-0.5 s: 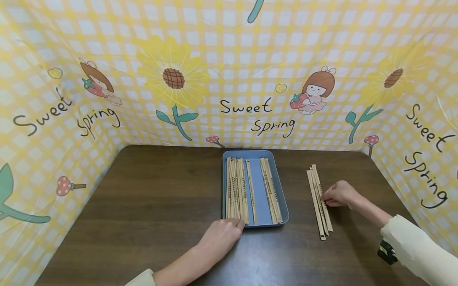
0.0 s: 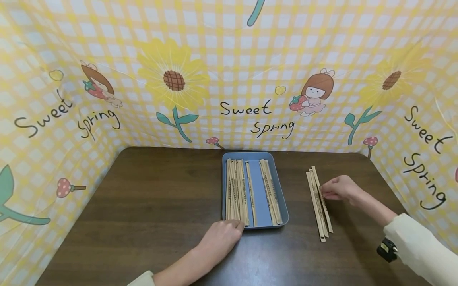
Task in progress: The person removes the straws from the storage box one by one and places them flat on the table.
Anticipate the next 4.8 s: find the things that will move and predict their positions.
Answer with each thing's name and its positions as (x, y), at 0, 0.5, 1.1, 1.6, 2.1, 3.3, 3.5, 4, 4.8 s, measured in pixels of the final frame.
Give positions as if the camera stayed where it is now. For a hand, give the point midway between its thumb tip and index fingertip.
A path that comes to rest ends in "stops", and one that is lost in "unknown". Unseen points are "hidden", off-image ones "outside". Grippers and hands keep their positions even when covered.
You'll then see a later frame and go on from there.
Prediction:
paper-wrapped straw: (252, 193) (252, 193) (252, 193) (252, 193) (252, 193) (251, 194) (251, 194) (257, 192) (279, 188)
right hand: (311, 189) (294, 181) (272, 183) (256, 187) (249, 187) (241, 192) (242, 192) (251, 189) (271, 184)

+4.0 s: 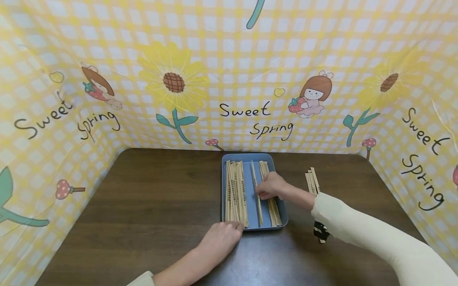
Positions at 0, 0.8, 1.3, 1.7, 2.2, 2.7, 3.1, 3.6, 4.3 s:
paper-wrapped straw: (257, 193) (279, 189) (297, 193) (307, 199) (322, 199) (326, 201) stops
right hand: (251, 191) (270, 186) (288, 191) (299, 196) (312, 198) (316, 199) stops

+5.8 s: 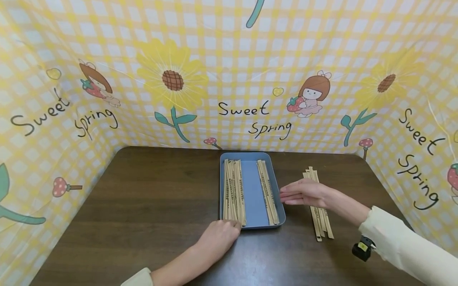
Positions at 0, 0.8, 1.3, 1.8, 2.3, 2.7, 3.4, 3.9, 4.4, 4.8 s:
paper-wrapped straw: hidden hidden hidden hidden (258, 190) (260, 190) (258, 187) (267, 183) (279, 184) (294, 188)
right hand: (273, 190) (262, 189) (256, 191) (252, 188) (251, 186) (254, 185) (252, 182) (259, 178) (271, 178) (285, 181)

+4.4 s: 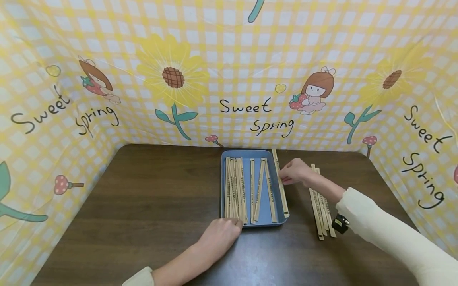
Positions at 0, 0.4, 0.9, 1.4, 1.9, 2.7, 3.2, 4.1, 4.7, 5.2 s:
paper-wrapped straw: (281, 183) (296, 186) (315, 194) (324, 196) (328, 200) stops
right hand: (273, 176) (287, 179) (305, 187) (314, 190) (318, 193) (318, 194) (319, 195) (310, 182) (288, 177) (273, 177)

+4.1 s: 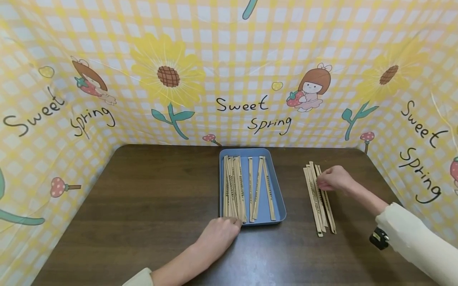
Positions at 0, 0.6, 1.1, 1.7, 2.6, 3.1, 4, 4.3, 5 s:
right hand: (308, 179) (286, 175) (271, 175) (258, 177) (251, 179) (248, 180) (247, 182) (247, 181) (247, 175)

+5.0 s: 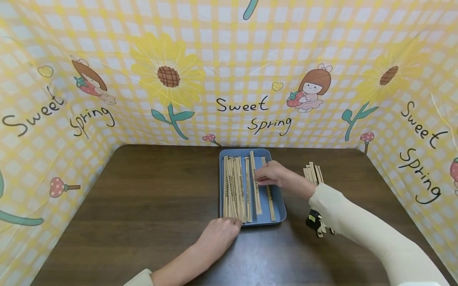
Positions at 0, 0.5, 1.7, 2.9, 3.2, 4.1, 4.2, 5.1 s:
paper-wrapped straw: (255, 182) (271, 181) (308, 194) (311, 196) stops
right hand: (247, 175) (262, 174) (299, 186) (302, 191) (300, 192) (284, 181) (280, 180) (253, 176)

